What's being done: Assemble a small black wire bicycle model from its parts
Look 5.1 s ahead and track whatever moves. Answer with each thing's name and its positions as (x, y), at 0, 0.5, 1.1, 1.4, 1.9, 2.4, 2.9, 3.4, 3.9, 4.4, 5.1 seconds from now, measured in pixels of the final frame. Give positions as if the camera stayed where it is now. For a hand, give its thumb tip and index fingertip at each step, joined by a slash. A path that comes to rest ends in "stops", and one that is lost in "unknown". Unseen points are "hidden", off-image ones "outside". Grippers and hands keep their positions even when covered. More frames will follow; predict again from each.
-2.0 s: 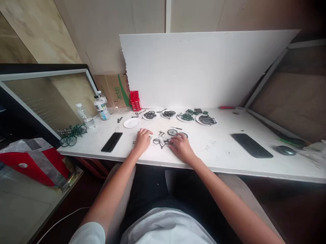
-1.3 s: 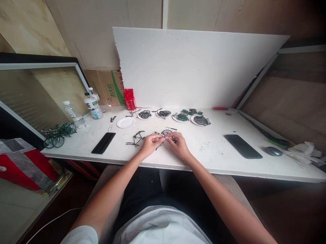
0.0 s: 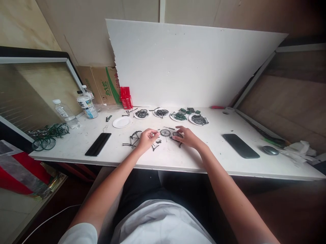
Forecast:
small black bicycle crank part: (154, 134) (152, 129) (144, 125) hidden hidden hidden hidden hidden hidden (157, 141) hidden
curved black wire fender: (148, 143) (148, 143) (148, 143) (148, 143) (148, 143) (148, 143) (147, 139) (144, 136) (144, 139) hidden hidden
left hand: (159, 133)/(158, 134) (158, 131)/(154, 133) (149, 126)/(147, 128) (165, 138)/(163, 139) (148, 133)/(144, 130) (145, 136)/(145, 133) (150, 142)/(152, 138) (145, 134)/(145, 133) (144, 129)/(143, 128) (160, 140)/(160, 141) (149, 133)/(148, 130)
right hand: (174, 137)/(175, 128) (175, 134)/(175, 133) (166, 136)/(163, 132) (159, 145)/(158, 133) (162, 139)/(165, 132) (162, 138)/(165, 130) (164, 136)/(167, 129) (164, 135)/(167, 128) (166, 134)/(169, 127) (154, 149)/(155, 135) (184, 131)/(183, 128)

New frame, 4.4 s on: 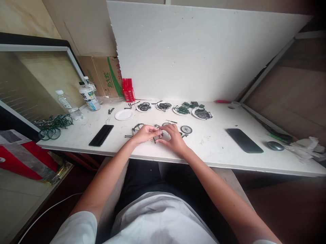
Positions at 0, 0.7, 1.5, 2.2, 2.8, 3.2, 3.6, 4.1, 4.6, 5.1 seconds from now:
small black bicycle crank part: (159, 134) hidden hidden hidden hidden hidden hidden hidden (151, 125) (152, 123)
black spoked miniature wheel: (167, 125) (167, 125) (167, 125) (168, 126) (170, 124) (173, 124) stops
left hand: (163, 132)/(162, 134) (151, 125)/(151, 123) (151, 130)/(151, 130) (151, 129)/(154, 129) (151, 128)/(153, 126) (151, 129)/(154, 127) (152, 129)/(155, 129) (151, 128)/(155, 126) (152, 128)/(152, 123) (154, 126)/(151, 120)
right hand: (156, 141)/(157, 128) (186, 124)/(186, 122) (179, 130)/(181, 130) (166, 136)/(166, 127) (170, 131)/(170, 126) (170, 132)/(170, 127) (170, 132)/(170, 129) (170, 129)/(167, 124) (165, 127)/(165, 130) (167, 124)/(166, 126)

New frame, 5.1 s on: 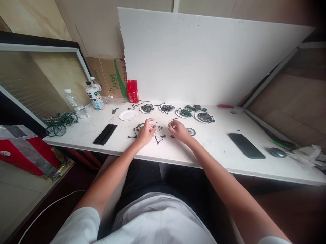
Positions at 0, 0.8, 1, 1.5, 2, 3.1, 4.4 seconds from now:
small black bicycle crank part: (155, 125) (164, 131) (165, 132) (162, 131) stops
left hand: (157, 128)/(154, 121) (166, 133)/(164, 131) (167, 135)/(166, 133) (165, 132)/(163, 130) (166, 132)/(164, 131) (163, 128)/(165, 132) (162, 132)/(164, 133)
right hand: (170, 127)/(169, 128) (169, 130)/(167, 133) (168, 130)/(166, 133) (164, 136)/(169, 122) (164, 136)/(166, 127) (162, 136)/(164, 127) (162, 137)/(163, 127)

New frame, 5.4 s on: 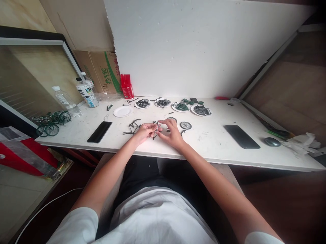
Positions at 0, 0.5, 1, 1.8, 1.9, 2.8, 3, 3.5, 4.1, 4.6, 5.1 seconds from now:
right hand: (158, 132)/(158, 122) (158, 133)/(157, 121) (155, 136)/(159, 120) (156, 134)/(158, 122) (156, 135)/(157, 122) (157, 133)/(159, 122) (159, 131)/(159, 122) (163, 127)/(159, 126) (164, 125)/(163, 126) (167, 123)/(166, 124) (164, 126)/(162, 127)

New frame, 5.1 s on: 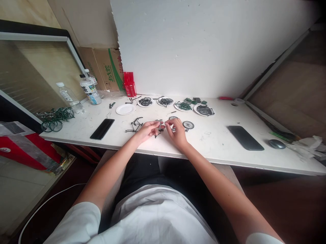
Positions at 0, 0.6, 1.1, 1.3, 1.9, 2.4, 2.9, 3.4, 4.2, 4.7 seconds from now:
right hand: (167, 124)/(165, 125) (162, 129)/(160, 130) (161, 129)/(160, 129) (162, 129)/(160, 129) (161, 131)/(160, 130) (161, 131)/(161, 121) (162, 131)/(162, 122) (162, 131)/(163, 122) (160, 132)/(160, 121) (160, 132)/(159, 121)

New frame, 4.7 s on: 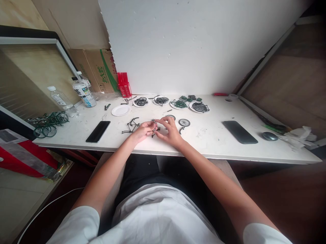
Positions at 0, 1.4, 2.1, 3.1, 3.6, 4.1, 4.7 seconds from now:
right hand: (156, 131)/(154, 121) (155, 132)/(154, 121) (156, 131)/(154, 120) (181, 111)/(181, 108) (226, 124)/(228, 124) (223, 126)/(226, 123) (221, 111)/(221, 110)

